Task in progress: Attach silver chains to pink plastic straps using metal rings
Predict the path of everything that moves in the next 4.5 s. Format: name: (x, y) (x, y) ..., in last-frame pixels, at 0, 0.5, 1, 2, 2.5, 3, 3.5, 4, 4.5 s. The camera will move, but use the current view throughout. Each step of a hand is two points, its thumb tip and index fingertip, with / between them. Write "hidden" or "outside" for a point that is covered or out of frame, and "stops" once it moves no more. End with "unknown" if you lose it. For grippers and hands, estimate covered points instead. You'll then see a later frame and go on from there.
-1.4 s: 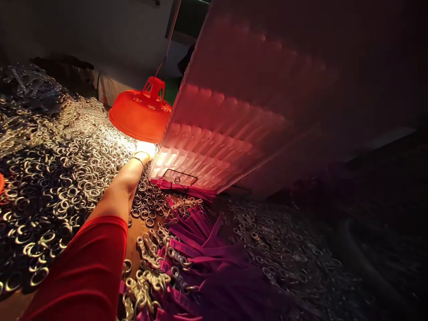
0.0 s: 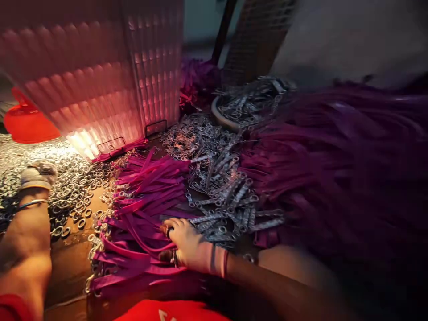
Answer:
handful of metal rings: hidden hidden (25, 185) (159, 240) (157, 243) hidden hidden hidden (161, 241)
silver chain link strip: hidden hidden hidden (195, 224) (189, 236) (191, 233) (195, 217) (214, 225) hidden
right hand: (164, 252)/(163, 231) (207, 198)/(203, 199) (216, 182)/(206, 178) (178, 210)/(180, 205) (189, 226)/(169, 209) (192, 227)/(193, 231) (203, 229)/(198, 230) (195, 246)/(190, 253) (197, 233)/(189, 235)

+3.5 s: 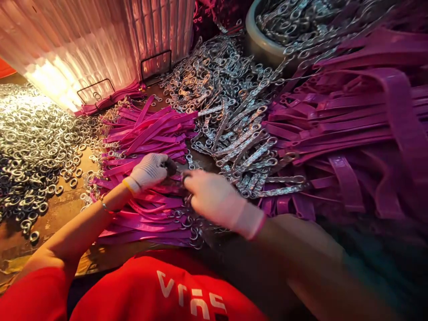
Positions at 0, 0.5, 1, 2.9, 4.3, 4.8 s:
handful of metal rings: hidden hidden (146, 204) (137, 215) (151, 211) (147, 219)
silver chain link strip: (187, 178) (208, 186) hidden hidden hidden hidden
silver chain link strip: hidden hidden hidden (208, 153) hidden (182, 215)
left hand: (174, 172)/(176, 171) (190, 182)/(193, 180) (166, 180)/(161, 194) (149, 196)/(155, 188) (161, 183)/(163, 195) (166, 193)/(162, 201)
right hand: (195, 191)/(189, 191) (184, 207)/(179, 212) (188, 195)/(180, 196) (228, 167)/(223, 169) unknown

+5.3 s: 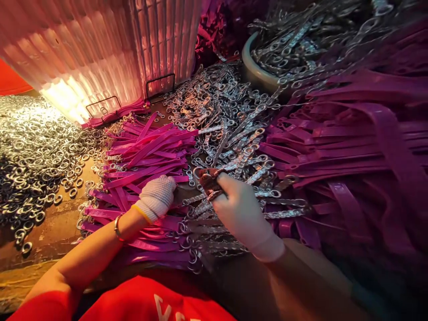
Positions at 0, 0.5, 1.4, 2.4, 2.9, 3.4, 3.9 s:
handful of metal rings: (142, 232) (139, 227) hidden (145, 215) (152, 210) (151, 210) hidden
silver chain link strip: hidden hidden hidden (214, 165) (233, 192) (173, 228) (179, 225)
left hand: (170, 188)/(172, 189) (159, 201)/(157, 209) (166, 216)/(165, 220) (151, 190)/(158, 197) (152, 188)/(155, 190) (159, 188)/(162, 192) (168, 201)/(167, 211)
right hand: (211, 190)/(200, 189) (186, 218)/(178, 219) (183, 219)/(178, 212) (225, 167)/(219, 167) (226, 162)/(211, 155) (175, 215)/(155, 201) (185, 213)/(167, 202)

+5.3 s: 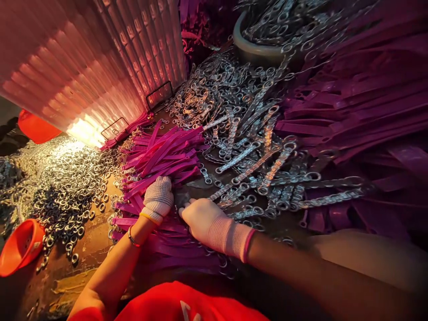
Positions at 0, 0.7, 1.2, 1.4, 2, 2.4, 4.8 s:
handful of metal rings: hidden hidden (162, 217) (163, 218) hidden hidden (179, 220)
left hand: (167, 189)/(168, 184) (189, 200)/(189, 203) (181, 200)/(181, 206) (182, 198)/(181, 208) (188, 213)/(192, 217) (187, 216)/(189, 219) (185, 195)/(187, 204)
right hand: (188, 219)/(183, 219) (191, 220)/(183, 220) (211, 212)/(200, 215) (207, 209)/(198, 211) (213, 215)/(207, 213) (206, 219)/(206, 216) (179, 204)/(170, 194)

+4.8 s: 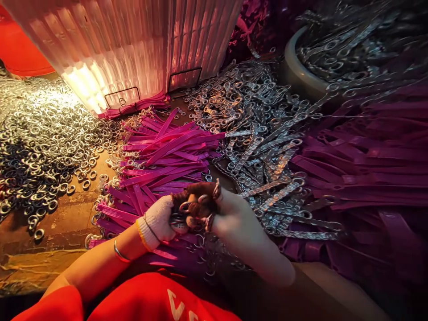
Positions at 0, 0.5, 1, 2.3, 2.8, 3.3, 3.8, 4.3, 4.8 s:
handful of metal rings: (178, 220) (165, 225) (160, 243) hidden hidden hidden hidden hidden hidden
left hand: (191, 195)/(190, 206) (183, 197)/(180, 211) (185, 217)/(178, 228) (169, 196)/(177, 187) (176, 188)/(174, 186) (185, 196)/(190, 199) (183, 194)/(181, 210) (177, 219)/(182, 218) (183, 221)/(188, 226)
right hand: (191, 208)/(182, 193) (203, 207)/(190, 187) (193, 234)/(189, 230) (197, 221)/(196, 223) (202, 208)/(193, 202) (203, 207)/(192, 199) (214, 215)/(201, 215) (208, 218)/(199, 218) (207, 226)/(202, 223)

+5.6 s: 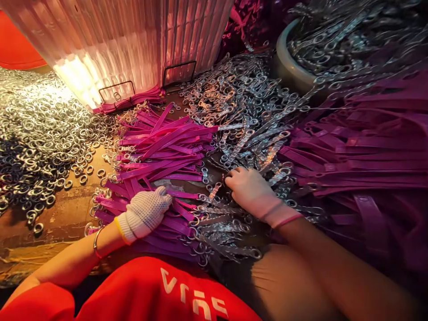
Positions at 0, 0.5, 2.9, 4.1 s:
silver chain link strip: (215, 190) (201, 197) (206, 185) (194, 197)
pink plastic strap: (182, 194) (183, 195) (195, 187) (187, 192)
left hand: (161, 205)/(166, 204) (170, 200)/(172, 198) (192, 190)/(193, 190) (186, 202)/(180, 209)
right hand: (234, 186)/(229, 186) (203, 207)/(194, 204) (214, 200)/(200, 198) (200, 207)/(196, 202)

